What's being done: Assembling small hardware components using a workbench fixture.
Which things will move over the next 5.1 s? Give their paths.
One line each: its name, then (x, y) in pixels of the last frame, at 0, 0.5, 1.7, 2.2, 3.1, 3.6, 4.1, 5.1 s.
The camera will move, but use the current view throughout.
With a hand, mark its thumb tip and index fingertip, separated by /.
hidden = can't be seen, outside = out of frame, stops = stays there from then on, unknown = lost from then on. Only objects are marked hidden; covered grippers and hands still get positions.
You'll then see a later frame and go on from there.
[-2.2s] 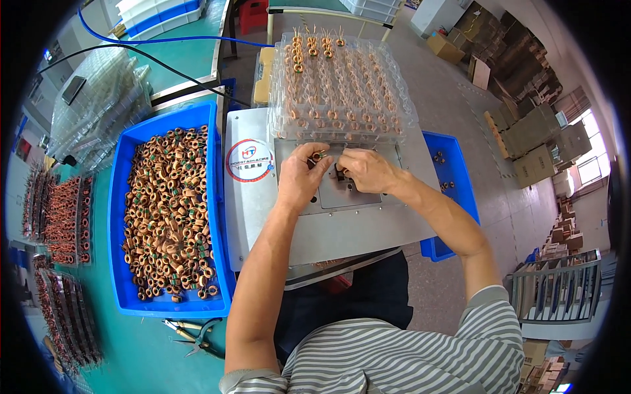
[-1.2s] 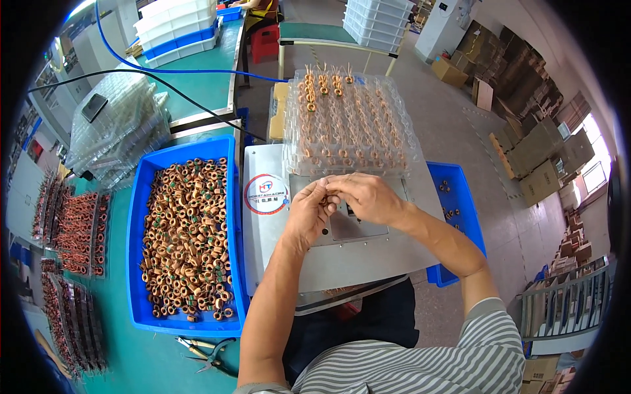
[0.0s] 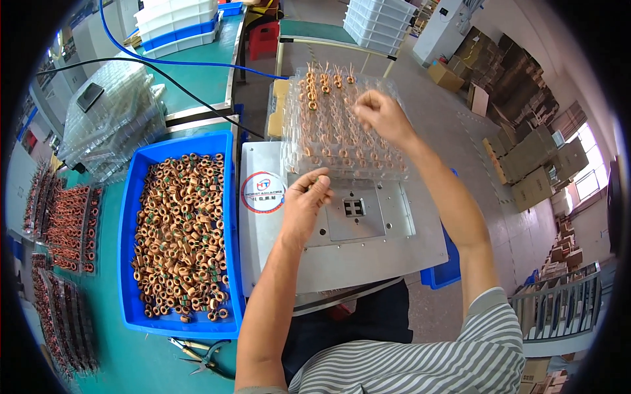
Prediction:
handful of copper-wound ring coils: (321, 195) (318, 197) (317, 198) (312, 198) (323, 205) (330, 210) (322, 199) (316, 199)
copper-wound ring coil with wire leads: (357, 108) (371, 202) (355, 202) (344, 208) (358, 201) (352, 188) (327, 186) hidden
copper-wound ring coil with wire leads: (350, 80) (350, 80) (350, 80) (350, 80) (350, 80) (350, 80) (350, 80) (351, 94)
left hand: (325, 178)/(328, 172) (323, 177)/(325, 171) (322, 178)/(323, 172) (318, 179)/(320, 173) (318, 174)/(322, 179) (338, 185)/(343, 186) (323, 177)/(330, 179) (318, 171)/(320, 179)
right hand: (357, 110)/(358, 112) (374, 202)/(374, 202) (366, 202)/(363, 201) (355, 207)/(349, 206) (358, 202)/(359, 198) (355, 191)/(354, 181) (368, 103)/(368, 98) (356, 96)/(355, 94)

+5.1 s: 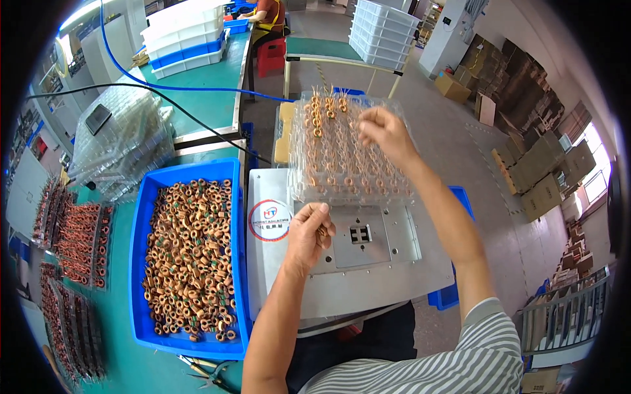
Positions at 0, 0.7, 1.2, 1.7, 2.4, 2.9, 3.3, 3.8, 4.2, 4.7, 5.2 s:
handful of copper-wound ring coils: (322, 232) (335, 231) (336, 228) (339, 230) (326, 226) (325, 227) (325, 229) (329, 232) (326, 225) (335, 232) (336, 233)
copper-wound ring coil with wire leads: (357, 124) (366, 227) (360, 231) (360, 234) (380, 228) (373, 229) stops
left hand: (324, 205)/(326, 212) (351, 221)/(349, 222) (356, 224)/(354, 224) (358, 226)/(357, 228) (338, 214)/(339, 216) (336, 214)/(337, 216) (336, 214)/(337, 216) (336, 214)/(337, 215) (343, 219)/(342, 222) (354, 231)/(349, 235) (354, 232)/(350, 235)
right hand: (362, 126)/(361, 123) (367, 232)/(368, 228) (364, 235)/(365, 231) (364, 239)/(365, 234) (382, 232)/(383, 224) (375, 231)/(374, 228) (374, 231)/(373, 226) (370, 229)/(367, 226) (376, 228)/(375, 222) stops

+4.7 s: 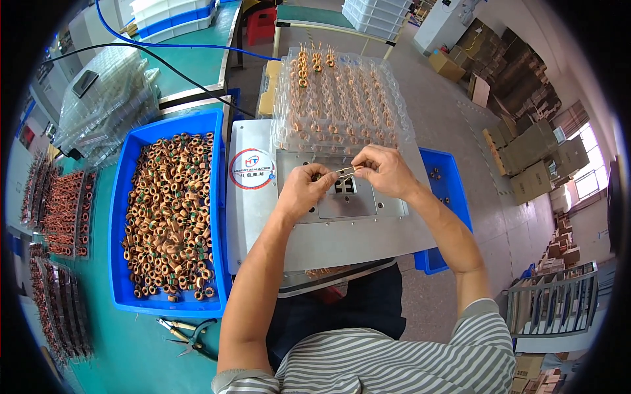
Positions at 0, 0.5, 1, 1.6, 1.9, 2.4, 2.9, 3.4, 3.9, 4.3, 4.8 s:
handful of copper-wound ring coils: (317, 177) (318, 178) (316, 177) (315, 177) (316, 177) (317, 176) (315, 177) (314, 179) (307, 178) (299, 173) (342, 167)
copper-wound ring coil with wire leads: (358, 168) (359, 174) (355, 174) (355, 173) (348, 179) (347, 181) (347, 183) (342, 185) (342, 184) (362, 165) (374, 156)
left hand: (336, 176)/(331, 182) (336, 177)/(332, 182) (334, 176)/(329, 182) (334, 176)/(329, 181) (334, 177)/(330, 182) (335, 175)/(331, 180) (336, 175)/(334, 179) (330, 178)/(327, 182) (326, 177)/(323, 182) (322, 166)/(319, 171) (362, 168)/(359, 164)
right hand: (357, 172)/(358, 165) (360, 176)/(360, 171) (356, 174)/(355, 172) (356, 176)/(354, 172) (350, 181)/(348, 177) unknown

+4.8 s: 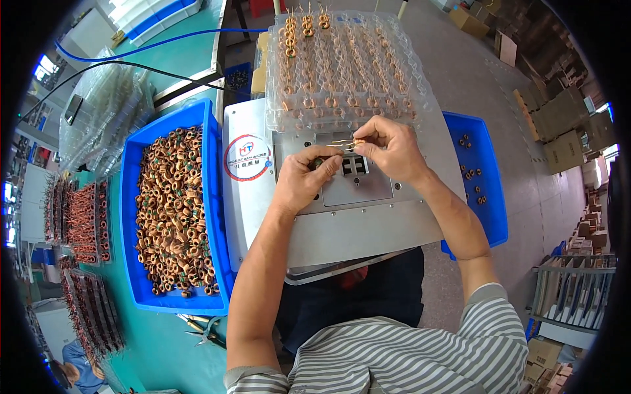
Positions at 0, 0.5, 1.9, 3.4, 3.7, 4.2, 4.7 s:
handful of copper-wound ring coils: (317, 163) (325, 171) (291, 174) (291, 175) (289, 174) (289, 176) (289, 170)
copper-wound ring coil with wire leads: (357, 144) (365, 150) (354, 172) (348, 178) (349, 175) (352, 175) (337, 176)
left hand: (340, 161)/(339, 155) (349, 171)/(350, 165) (310, 168)/(309, 169) (310, 171)/(309, 171) (308, 170)/(307, 171) stops
right hand: (358, 146)/(359, 138) (364, 150)/(365, 145) (356, 177)/(355, 170) (349, 180)/(345, 178) (351, 179)/(347, 174) (350, 181)/(349, 175) (341, 178)/(337, 175)

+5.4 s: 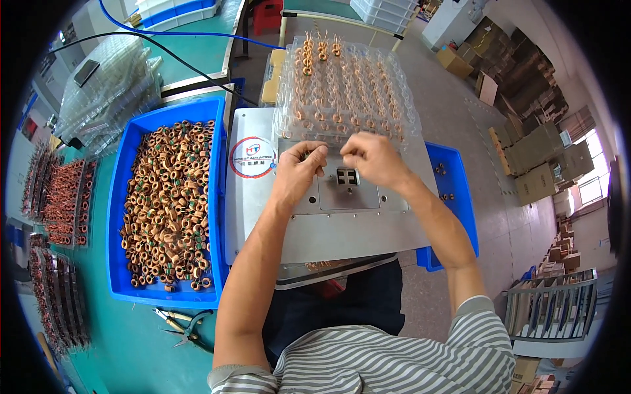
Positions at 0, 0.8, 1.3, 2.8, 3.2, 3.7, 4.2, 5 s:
handful of copper-wound ring coils: (308, 158) (277, 159) (257, 148) (282, 158) (311, 170) (304, 159) (312, 159) (319, 167)
copper-wound ring coil with wire leads: (349, 158) (283, 132) (266, 130) hidden hidden hidden hidden hidden
copper-wound ring coil with wire leads: (307, 71) (307, 71) (307, 71) (330, 113) (328, 163) (335, 159) (335, 163) (352, 164)
left hand: (325, 149)/(325, 150) (279, 134)/(285, 133) (269, 133)/(268, 127) (281, 130)/(286, 128) (319, 142)/(320, 148) (329, 149)/(327, 157) (337, 154)/(335, 154) (338, 168)/(335, 166)
right hand: (347, 163)/(345, 156) (294, 113)/(293, 107) (277, 61)/(290, 61) (315, 104)/(316, 106) (333, 162)/(332, 164) (338, 158)/(338, 158) (338, 164)/(340, 165) (354, 166)/(355, 158)

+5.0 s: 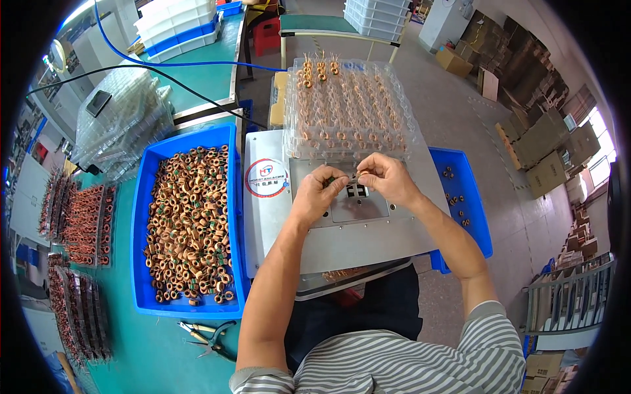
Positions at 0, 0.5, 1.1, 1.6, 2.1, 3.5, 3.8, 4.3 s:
handful of copper-wound ring coils: (328, 182) (325, 183) (322, 185) (323, 186) (326, 185) (327, 166) (335, 177) (357, 188)
copper-wound ring coil with wire leads: (361, 175) (363, 180) (354, 182) (348, 189) (349, 190) (331, 146) (341, 160) hidden
copper-wound ring coil with wire leads: (335, 70) (335, 70) (335, 70) (335, 70) (335, 70) (351, 77) (368, 147) (356, 172)
left hand: (346, 181)/(343, 180) (338, 182)/(336, 179) (335, 185)/(332, 181) (335, 185)/(332, 181) (338, 184)/(335, 180) (331, 149)/(334, 150) (341, 160)/(339, 153) (366, 170)/(364, 165)
right hand: (360, 179)/(360, 171) (363, 180)/(362, 172) (355, 183)/(353, 178) (350, 191)/(348, 188) (352, 192)/(350, 189) (343, 62)/(341, 64) (374, 142)/(372, 139) (373, 174)/(373, 167)

